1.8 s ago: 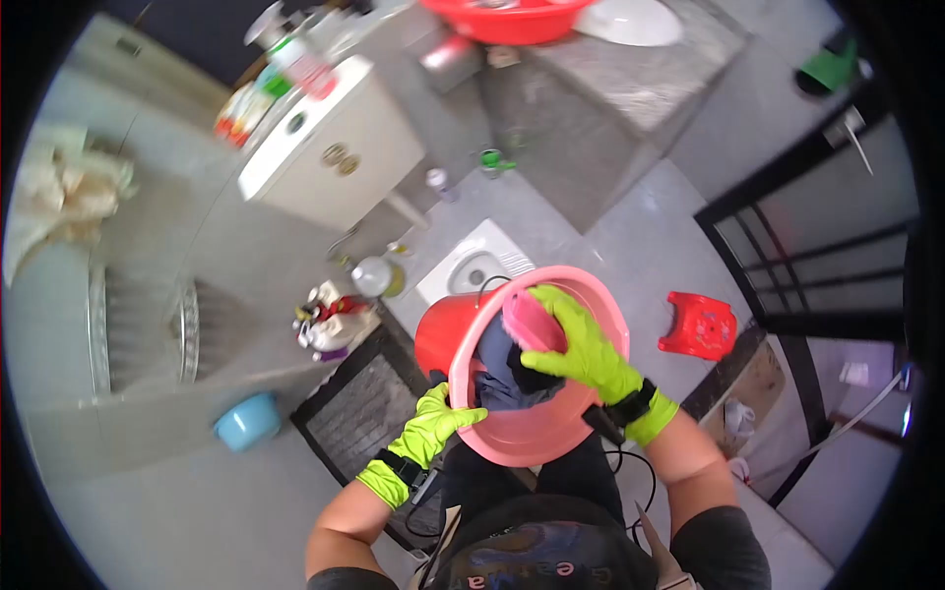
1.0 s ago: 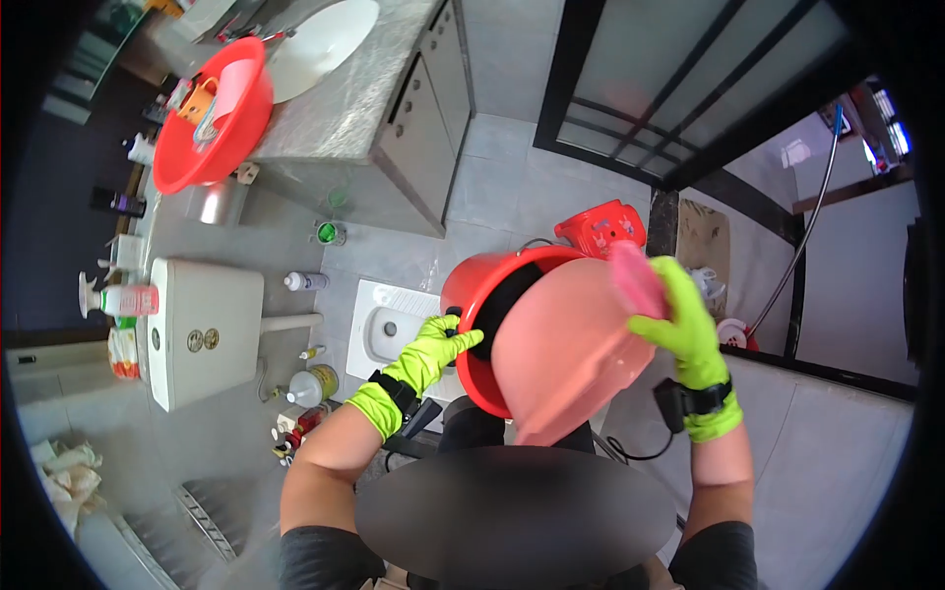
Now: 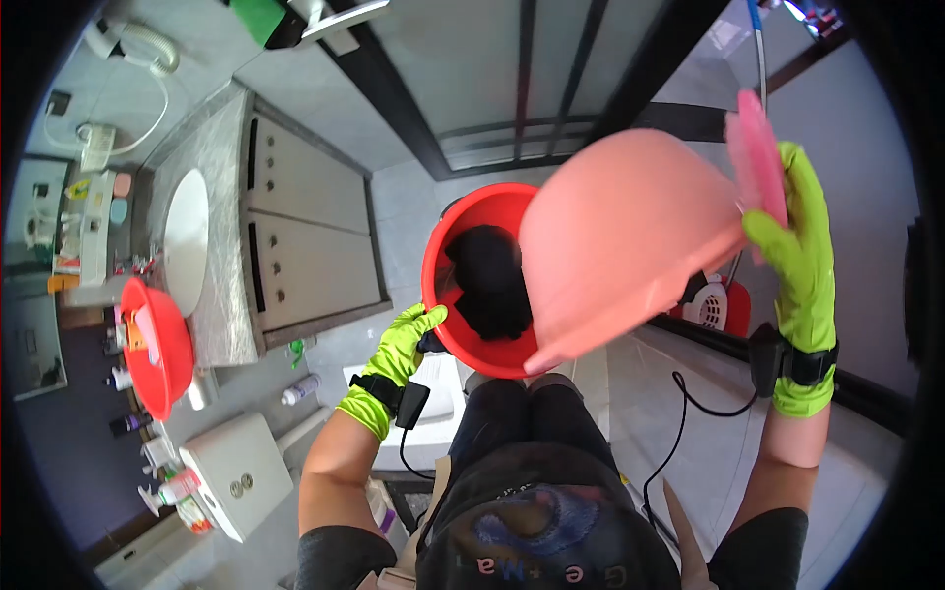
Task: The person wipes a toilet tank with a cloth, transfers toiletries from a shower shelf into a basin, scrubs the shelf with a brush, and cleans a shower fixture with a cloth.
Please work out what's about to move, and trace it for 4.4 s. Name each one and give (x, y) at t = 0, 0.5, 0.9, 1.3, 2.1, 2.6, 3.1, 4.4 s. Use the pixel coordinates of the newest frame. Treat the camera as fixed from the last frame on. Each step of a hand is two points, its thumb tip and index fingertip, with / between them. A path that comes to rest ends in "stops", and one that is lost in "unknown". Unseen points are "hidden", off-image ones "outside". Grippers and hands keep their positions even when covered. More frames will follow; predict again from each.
pink plastic basin: (628, 243) (621, 183) (627, 180) (658, 232) (653, 238) (723, 165) (723, 148) (702, 157)
red plastic bucket: (480, 280) (565, 301) (551, 270) (510, 246) (551, 201) (622, 139) (652, 133) (647, 194)
pink scrub brush: (754, 165) (716, 256) (753, 247) (806, 234) (554, 196) (661, 142) (673, 140) (540, 232)
navy cleaning cloth: (430, 342) (505, 308) (504, 297) (475, 298) (491, 285) (601, 215) hidden (420, 335)
bundle of dark clothes: (489, 280) (563, 284) (561, 253) (522, 236) hidden hidden hidden hidden
left hand: (441, 309)/(445, 303) (511, 265)/(516, 260) (519, 255)/(524, 252) (498, 261)/(498, 258) (530, 246)/(536, 244) (634, 177)/(631, 186) (668, 166)/(666, 170) (391, 343)/(403, 335)
right hand: (746, 212)/(760, 151) (668, 303)/(728, 243) (708, 273)/(744, 242) (782, 277)/(801, 228) (586, 223)/(587, 182) (692, 159)/(686, 134) (690, 149)/(685, 133) (547, 248)/(548, 230)

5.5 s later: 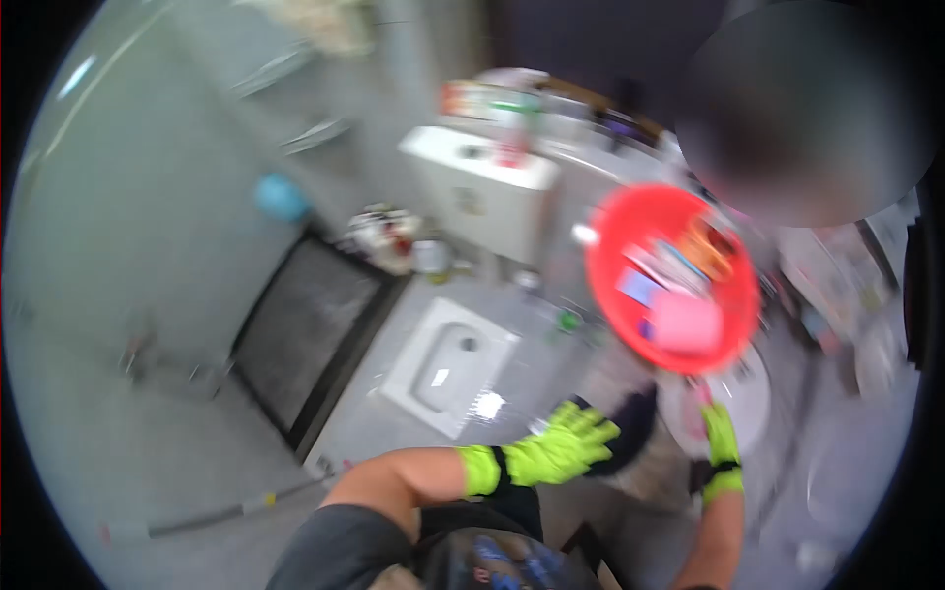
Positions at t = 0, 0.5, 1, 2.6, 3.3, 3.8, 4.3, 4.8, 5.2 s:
long floor squeegee with red tip: (222, 515) (222, 515) (222, 515) (590, 246) (781, 379) stops
left hand: (583, 471)/(605, 453) (556, 469)/(569, 440) (276, 468)/(286, 482) (568, 261)/(558, 274) (523, 322)/(517, 319) (536, 517)/(539, 507) (561, 584)/(563, 582) outside outside
right hand: (705, 416)/(708, 409) (691, 420)/(703, 407) (435, 380)/(449, 383) outside outside outside outside outside outside

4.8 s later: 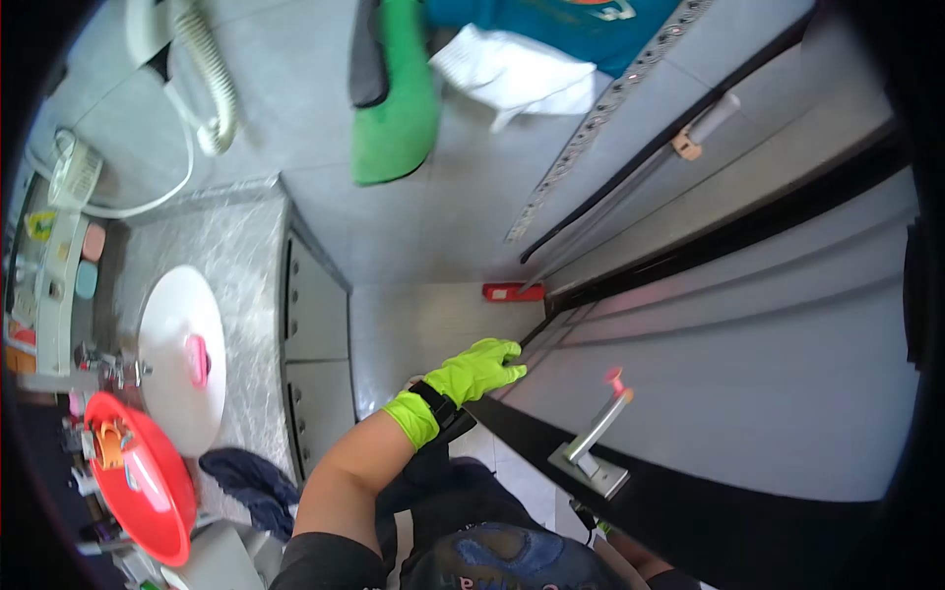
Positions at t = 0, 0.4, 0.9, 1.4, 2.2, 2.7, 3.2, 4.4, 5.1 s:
long-handled floor brush with red head: (620, 204) (620, 204) (615, 240) (531, 258) (369, 434) outside outside (503, 543) (632, 553)
black-framed frosted glass door: (723, 383) (755, 387) (755, 387) (755, 387) (501, 438) hidden hidden hidden hidden
left hand: (526, 371)/(519, 349) (651, 218)/(635, 180) (708, 192)/(694, 188) (596, 229)/(587, 234) outside unknown
right hand: (569, 434)/(565, 435) (599, 446)/(594, 450) (606, 455)/(601, 460) (608, 454)/(604, 460) (519, 425)/(527, 426) (432, 509)/(432, 496) (361, 541)/(357, 544) outside (262, 570)/(229, 541)

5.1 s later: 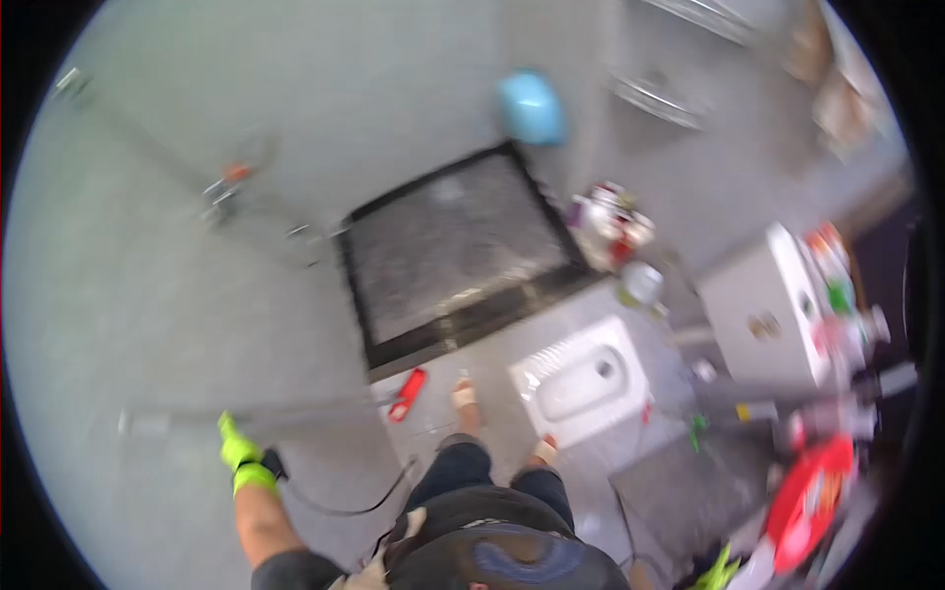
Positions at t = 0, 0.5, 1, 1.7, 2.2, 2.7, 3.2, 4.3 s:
navy cleaning cloth: hidden hidden (362, 215) (263, 214) (249, 202) (225, 196) (236, 197) (250, 227)
long-handled floor brush with red head: (281, 413) (269, 341) (265, 289) (235, 248) (235, 219) (226, 227) (216, 261) (206, 284)

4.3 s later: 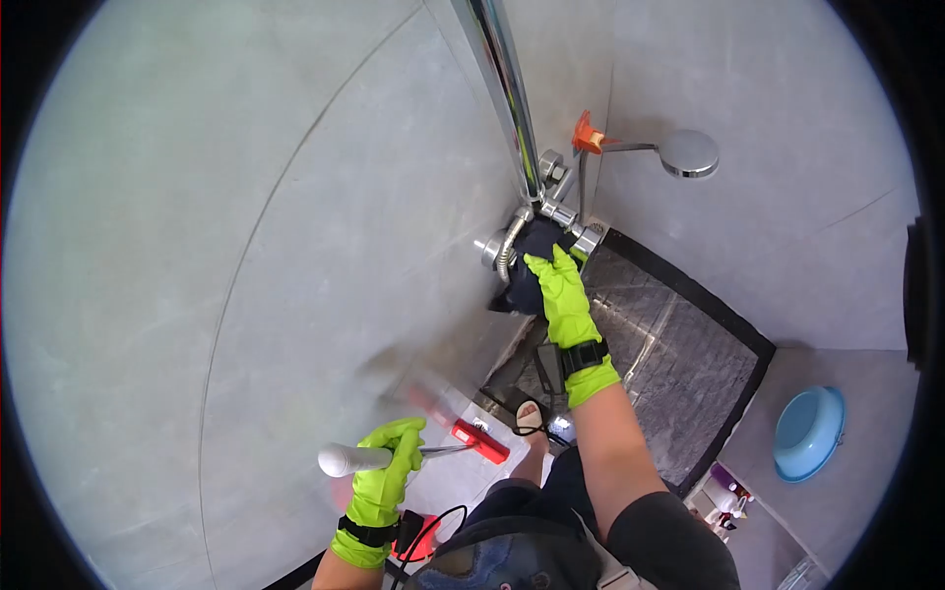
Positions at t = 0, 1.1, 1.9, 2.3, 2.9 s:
navy cleaning cloth: (534, 263) (592, 249) (602, 273) (616, 270) (591, 276)
long-handled floor brush with red head: (413, 453) (497, 414) (450, 436) (366, 516) (365, 534)
left hand: (412, 434)/(418, 426) (507, 394)/(507, 391) (429, 407)/(442, 411) (283, 515)/(295, 508) (319, 533)/(327, 530)
right hand: (528, 261)/(534, 241) (595, 211)/(569, 237) (615, 257)/(610, 261) (605, 276)/(611, 249) (566, 269)/(577, 234)

